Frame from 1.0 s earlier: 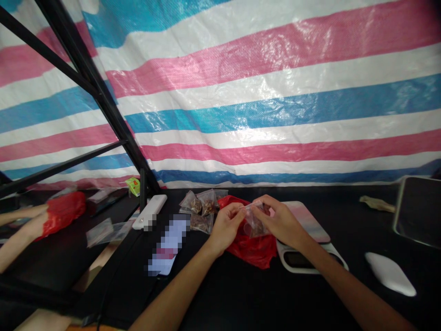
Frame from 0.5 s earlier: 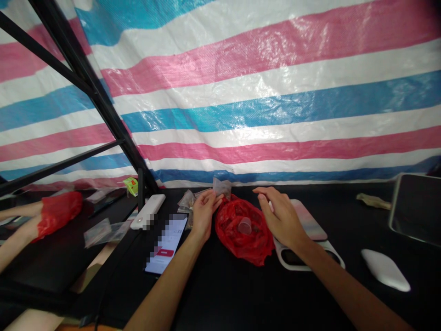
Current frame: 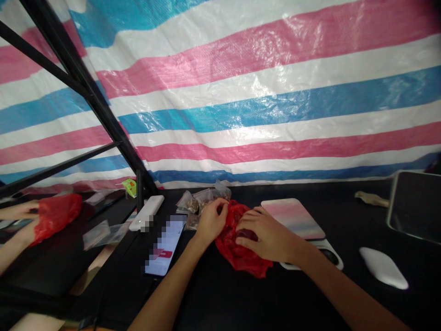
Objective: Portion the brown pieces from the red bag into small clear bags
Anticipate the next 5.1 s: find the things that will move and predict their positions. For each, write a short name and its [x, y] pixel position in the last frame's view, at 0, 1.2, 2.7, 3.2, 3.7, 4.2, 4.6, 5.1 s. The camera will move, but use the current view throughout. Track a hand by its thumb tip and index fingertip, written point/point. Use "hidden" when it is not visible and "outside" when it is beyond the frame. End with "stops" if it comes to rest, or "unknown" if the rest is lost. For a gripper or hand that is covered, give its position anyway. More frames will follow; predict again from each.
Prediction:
red plastic bag of brown pieces: [243, 241] [249, 245] [249, 245] [250, 247] [245, 237] stops
small clear zip bag: [205, 198] [239, 209] [246, 210] [247, 214] [245, 211] [244, 207] [243, 205] [263, 183]
small clear zip bag: [187, 202] [187, 202] [187, 202] [187, 202] [187, 202] [187, 202] [187, 202] [195, 192]
left hand: [226, 205]/[231, 206] [233, 219]/[246, 204] [233, 209]/[233, 216] [231, 222]/[238, 206] [229, 212]/[232, 198] [242, 216]/[242, 205] [236, 211]/[241, 203] [209, 199]/[203, 192]
right hand: [237, 242]/[238, 239] [244, 210]/[242, 213] [251, 213]/[246, 191] [261, 214]/[238, 201] [256, 209]/[240, 199] [254, 208]/[242, 197] [253, 205]/[245, 198] [272, 188]/[277, 187]

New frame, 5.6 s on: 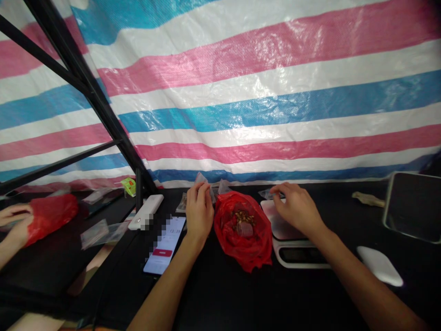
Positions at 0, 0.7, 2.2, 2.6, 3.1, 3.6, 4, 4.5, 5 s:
small clear zip bag: [201, 184] [232, 252] [238, 204] [240, 213] [244, 217] [245, 212] [247, 202] [241, 206] [241, 205]
left hand: [208, 194]/[211, 186] [227, 199]/[228, 200] unknown
right hand: [279, 196]/[272, 193] [250, 213]/[248, 218] [250, 202]/[247, 204] [243, 215]/[243, 218] [244, 216]/[244, 222] [251, 208]/[251, 209] [252, 201]/[250, 189] [246, 210]/[243, 193] [253, 205]/[249, 199]

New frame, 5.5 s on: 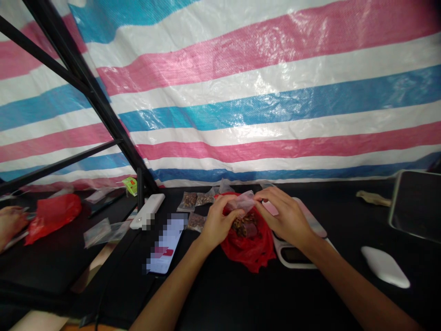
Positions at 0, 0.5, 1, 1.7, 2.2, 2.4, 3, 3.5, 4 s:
small clear zip bag: [242, 202] [239, 198] [273, 184] [279, 189] stops
small clear zip bag: hidden [210, 193] [224, 192] [246, 189] [253, 194] [253, 194] [251, 201] [244, 199] [243, 202]
left hand: [243, 211]/[239, 199] [238, 207]/[237, 196] [214, 192]/[216, 186] [238, 209]/[246, 194] [249, 222]/[257, 206] [250, 222]/[258, 206] [249, 218]/[252, 210] [237, 207]/[241, 207] [234, 214]/[235, 211]
right hand: [257, 203]/[253, 202] [260, 200]/[258, 188] [283, 182]/[287, 179] [261, 194]/[258, 194] [255, 197]/[253, 197] [254, 197]/[254, 198] [252, 205]/[253, 210] [252, 206]/[249, 201] [251, 206]/[243, 191]

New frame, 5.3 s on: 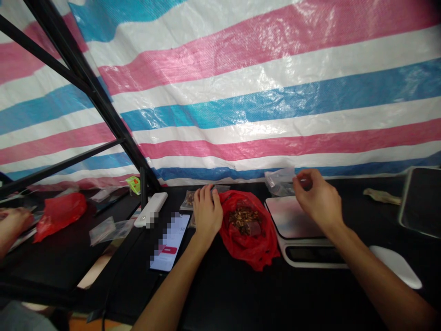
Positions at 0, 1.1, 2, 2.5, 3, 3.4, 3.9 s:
small clear zip bag: [281, 177] [287, 183] stops
small clear zip bag: hidden [210, 184] [248, 205] [245, 197] [243, 198] [242, 204] [246, 199]
left hand: [215, 193]/[215, 186] [211, 190]/[212, 186] [237, 207]/[244, 206] [234, 208]/[245, 210] [247, 211]/[240, 197] [249, 218]/[242, 190] [252, 219]/[244, 197]
right hand: [294, 181]/[295, 178] [296, 180]/[295, 180] [255, 199]/[255, 202] [253, 202]/[247, 193] [251, 205]/[250, 189] [252, 205]/[247, 198] [257, 202]/[252, 201]

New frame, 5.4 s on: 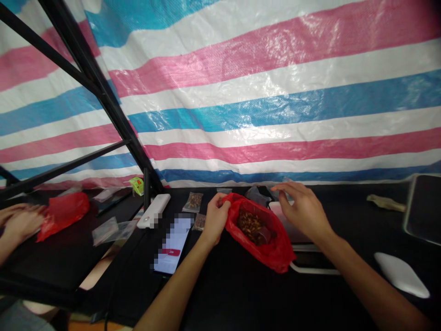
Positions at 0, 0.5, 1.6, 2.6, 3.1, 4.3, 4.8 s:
red plastic bag of brown pieces: [258, 233] [256, 234] [255, 233] [248, 234] [245, 241] [244, 245] [245, 245]
small clear zip bag: [200, 222] [200, 222] [200, 222] [200, 222] [200, 222] [200, 222] [202, 243]
left hand: [232, 202]/[232, 202] [230, 206]/[231, 206] [227, 201]/[229, 201] [216, 232]/[223, 209] [225, 278]/[239, 253] [211, 234]/[213, 222] [210, 254]/[212, 227]
right hand: [280, 192]/[271, 191] [262, 186]/[254, 186] [250, 202]/[241, 207] [299, 259]/[273, 251] [293, 280]/[267, 263] [266, 239]/[254, 228] [263, 244]/[257, 239]

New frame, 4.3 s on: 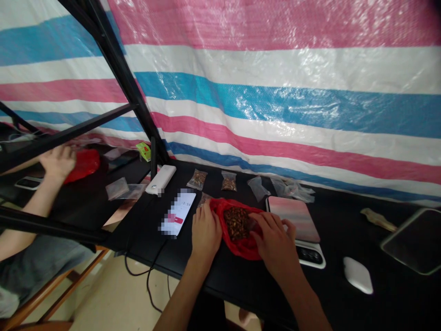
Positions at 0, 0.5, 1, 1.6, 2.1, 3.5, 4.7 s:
small clear zip bag: [205, 200] [204, 219] [202, 247] [247, 247] [241, 248] [244, 224] [244, 208]
left hand: [211, 214]/[214, 204] [207, 228]/[212, 208] [197, 261]/[196, 246] [244, 255]/[241, 236] [235, 232]/[241, 234] [243, 241]/[244, 228] [246, 213]/[243, 195]
right hand: [259, 228]/[250, 217] [254, 232]/[250, 226] [253, 239]/[246, 232] [255, 238]/[249, 243] [252, 263]/[244, 247] [261, 229]/[255, 225] [259, 203]/[246, 203]

